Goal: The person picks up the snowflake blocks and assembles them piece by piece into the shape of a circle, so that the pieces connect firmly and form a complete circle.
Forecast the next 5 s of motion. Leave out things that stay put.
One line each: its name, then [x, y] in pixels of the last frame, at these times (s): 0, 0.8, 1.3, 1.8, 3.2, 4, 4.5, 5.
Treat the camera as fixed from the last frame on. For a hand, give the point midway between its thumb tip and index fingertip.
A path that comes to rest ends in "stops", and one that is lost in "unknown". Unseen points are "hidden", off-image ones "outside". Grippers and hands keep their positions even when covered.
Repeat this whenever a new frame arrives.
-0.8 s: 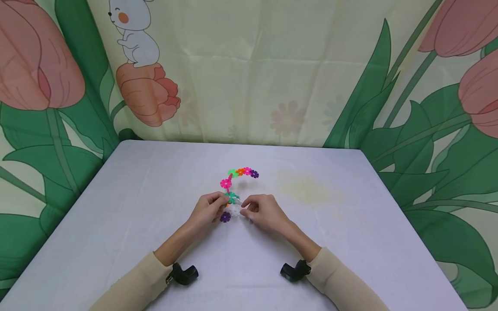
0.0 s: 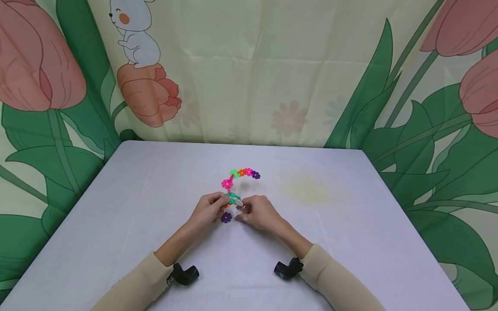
white snowflake block: [237, 213] [240, 215] [247, 210] [247, 208] [242, 208] [241, 208] [239, 205] [236, 204]
left hand: [231, 202] [231, 203] [231, 203] [231, 202] [231, 203] [231, 202] [239, 211] [237, 210]
right hand: [240, 218] [244, 218] [252, 215] [252, 212] [248, 212] [246, 211] [245, 208] [240, 207]

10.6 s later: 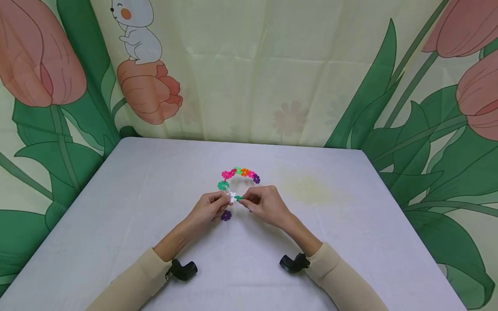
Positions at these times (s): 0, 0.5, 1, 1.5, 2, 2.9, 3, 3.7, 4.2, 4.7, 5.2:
white snowflake block: [233, 197] [231, 194] [226, 190] [223, 187] [224, 189] stops
purple snowflake block: [226, 215] [226, 215] [226, 215] [225, 215] [229, 216] [235, 217] [235, 217] [242, 204] stops
left hand: [232, 203] [232, 203] [228, 197] stops
right hand: [242, 204] [241, 202] [236, 203] [227, 217] [231, 219] [238, 224] [238, 224] [247, 209] stops

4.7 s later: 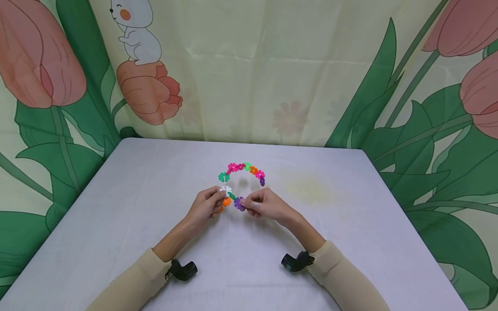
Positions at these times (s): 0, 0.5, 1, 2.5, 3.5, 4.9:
white snowflake block: [226, 190] [227, 191] [226, 191] [223, 188] [216, 179] [216, 180]
green snowflake block: [231, 196] [232, 197] [232, 197] [230, 193] [221, 185] [220, 184]
purple snowflake block: [240, 203] [240, 204] [239, 204] [236, 200] [228, 192] [227, 191]
left hand: [227, 197] [228, 197] [228, 197] [236, 204] [227, 196] [226, 196]
right hand: [244, 208] [243, 208] [243, 209] [238, 204] [234, 204] [237, 208]

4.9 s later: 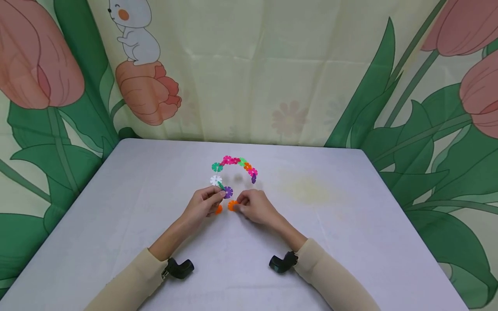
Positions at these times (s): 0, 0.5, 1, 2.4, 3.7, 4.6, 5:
orange snowflake block: [232, 206] [238, 197] [239, 195] [239, 196] [238, 200] [237, 195] [231, 192]
right hand: [237, 208] [241, 203] [243, 200] [244, 202] [242, 205] [240, 201] [230, 210]

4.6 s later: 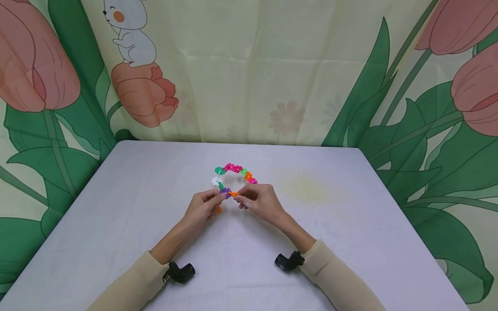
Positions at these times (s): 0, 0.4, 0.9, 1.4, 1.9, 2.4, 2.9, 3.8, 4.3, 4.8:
multicolored snowflake block chain: [237, 169] [238, 164] [241, 164] [241, 163] [242, 163] [243, 165] [244, 167] stops
orange snowflake block: [218, 209] [218, 209] [218, 209] [226, 211] [239, 205] [241, 199] [240, 201] stops
right hand: [238, 201] [228, 209] [218, 210] [228, 216] [242, 210] [246, 204] [244, 206] stops

